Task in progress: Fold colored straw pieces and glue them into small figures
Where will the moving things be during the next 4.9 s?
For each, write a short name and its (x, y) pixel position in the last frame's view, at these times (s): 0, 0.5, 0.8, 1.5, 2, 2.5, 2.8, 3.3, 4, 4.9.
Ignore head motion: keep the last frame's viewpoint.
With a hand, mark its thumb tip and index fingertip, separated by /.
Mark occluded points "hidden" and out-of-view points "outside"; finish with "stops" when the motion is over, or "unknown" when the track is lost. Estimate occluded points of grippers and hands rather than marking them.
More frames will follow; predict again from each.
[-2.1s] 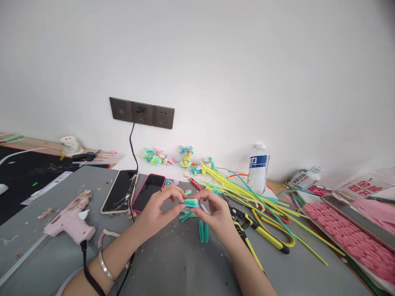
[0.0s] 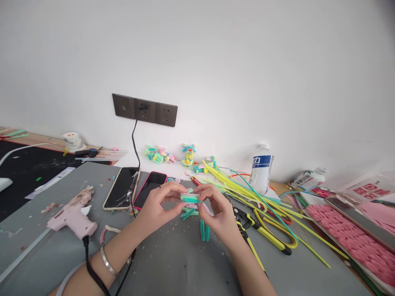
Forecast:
left hand: (185, 204)/(188, 194) (184, 203)/(189, 199) (185, 203)/(190, 199) (184, 196)/(186, 195) (186, 194)/(185, 197) (185, 193)/(186, 197) (187, 199)/(187, 193) (186, 198)/(186, 194) (186, 199)/(185, 196) (186, 202)/(183, 201)
right hand: (199, 203)/(200, 203) (200, 204)/(200, 204) (200, 204)/(201, 204) (197, 202)/(197, 196) (196, 201)/(195, 195) (196, 202)/(195, 196) (197, 199)/(197, 194) (198, 200)/(199, 196) (197, 203)/(199, 198) (192, 208)/(195, 196)

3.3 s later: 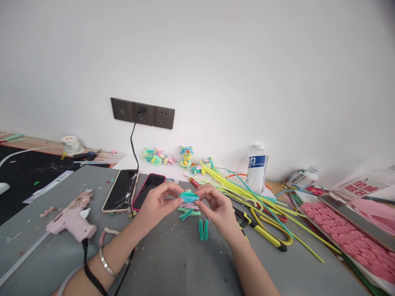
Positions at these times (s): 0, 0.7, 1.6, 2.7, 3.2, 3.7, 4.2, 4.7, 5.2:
teal and blue folded straw bundle: (189, 197) (188, 198) (191, 201) (191, 205) (191, 202) (191, 203) (192, 207) (192, 205) (188, 200)
left hand: (184, 199)/(184, 195) (184, 200)/(183, 197) (184, 202)/(181, 202) (185, 206)/(184, 205) (184, 204)/(182, 202) (185, 203)/(185, 202) (187, 207)/(185, 206) (186, 205)/(184, 206) (184, 199)/(182, 198)
right hand: (196, 200)/(196, 197) (195, 203)/(196, 198) (190, 208)/(193, 196) (192, 207)/(192, 208) (194, 205)/(195, 199) (195, 205)/(196, 203) (196, 209)/(196, 207) (195, 208)/(195, 205) (194, 202)/(194, 199)

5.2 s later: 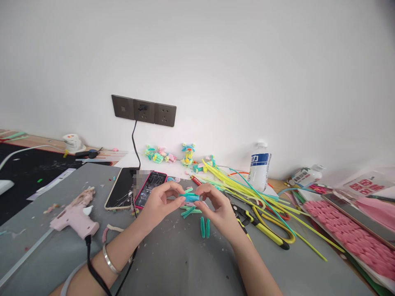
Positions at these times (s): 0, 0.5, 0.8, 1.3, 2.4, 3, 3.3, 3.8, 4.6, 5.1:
left hand: (186, 197)/(183, 196) (188, 198)/(183, 198) (187, 198)/(182, 199) (186, 199)/(183, 199) (190, 199)/(191, 200) (189, 197)/(190, 201) (189, 197)/(189, 201) (183, 190)/(189, 198) (187, 197)/(185, 195) (186, 196)/(185, 194)
right hand: (196, 200)/(196, 197) (195, 199)/(195, 197) (194, 201)/(196, 199) (199, 193)/(191, 191) (195, 196)/(191, 197) (195, 196)/(194, 200) (195, 195)/(194, 200) (196, 194)/(194, 195) (194, 195)/(192, 193) (190, 204)/(188, 202)

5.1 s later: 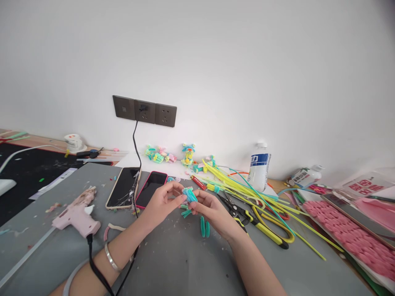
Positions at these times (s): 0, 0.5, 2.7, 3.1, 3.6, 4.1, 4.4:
teal and blue folded straw bundle: (190, 195) (187, 189) hidden (180, 179) stops
pink hot glue gun: (77, 215) (77, 215) (185, 192) (217, 204) (208, 206) stops
right hand: (190, 203)/(189, 202) (200, 189)/(194, 189) (182, 201)/(170, 197) (219, 205)/(201, 206) (211, 209)/(196, 213) stops

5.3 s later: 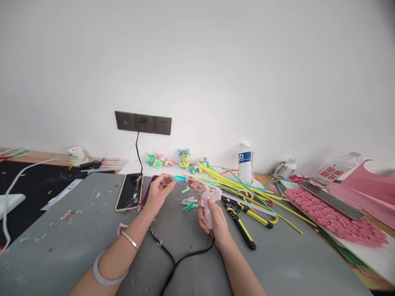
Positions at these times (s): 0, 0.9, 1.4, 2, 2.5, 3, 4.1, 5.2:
pink hot glue gun: (207, 194) (207, 195) (208, 194) (207, 186) (105, 180) (188, 177) (202, 189) (204, 190)
right hand: (210, 198)/(198, 206) (208, 200)/(197, 208) (210, 198)/(199, 207) (211, 184)/(202, 199) (98, 184)/(100, 197) (188, 181)/(173, 184) (204, 192)/(191, 198) (206, 191)/(194, 199)

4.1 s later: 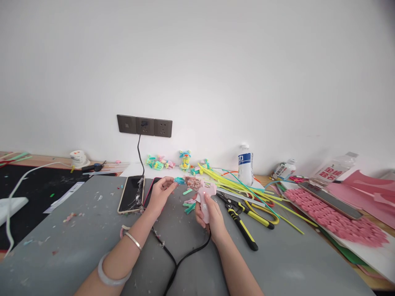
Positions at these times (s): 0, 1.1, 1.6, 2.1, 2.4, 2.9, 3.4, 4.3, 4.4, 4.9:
teal and blue folded straw bundle: (180, 180) (180, 180) (179, 179) (182, 182) (182, 182) (180, 180) (181, 181) (189, 194) stops
pink hot glue gun: (204, 191) (205, 191) (211, 190) (140, 203) (96, 210) (103, 213) stops
pale pink folded straw piece: (189, 201) (189, 201) (189, 201) (189, 201) (189, 201) (189, 200) (189, 199) (197, 190) stops
left hand: (179, 183)/(175, 182) (177, 182)/(174, 182) (177, 182)/(173, 180) (178, 184)/(176, 182) (178, 183)/(176, 183) (178, 182)/(174, 181) (179, 182)/(175, 182) (188, 192)/(186, 194) stops
right hand: (206, 193)/(193, 199) (207, 193)/(196, 201) (213, 190)/(200, 194) unknown

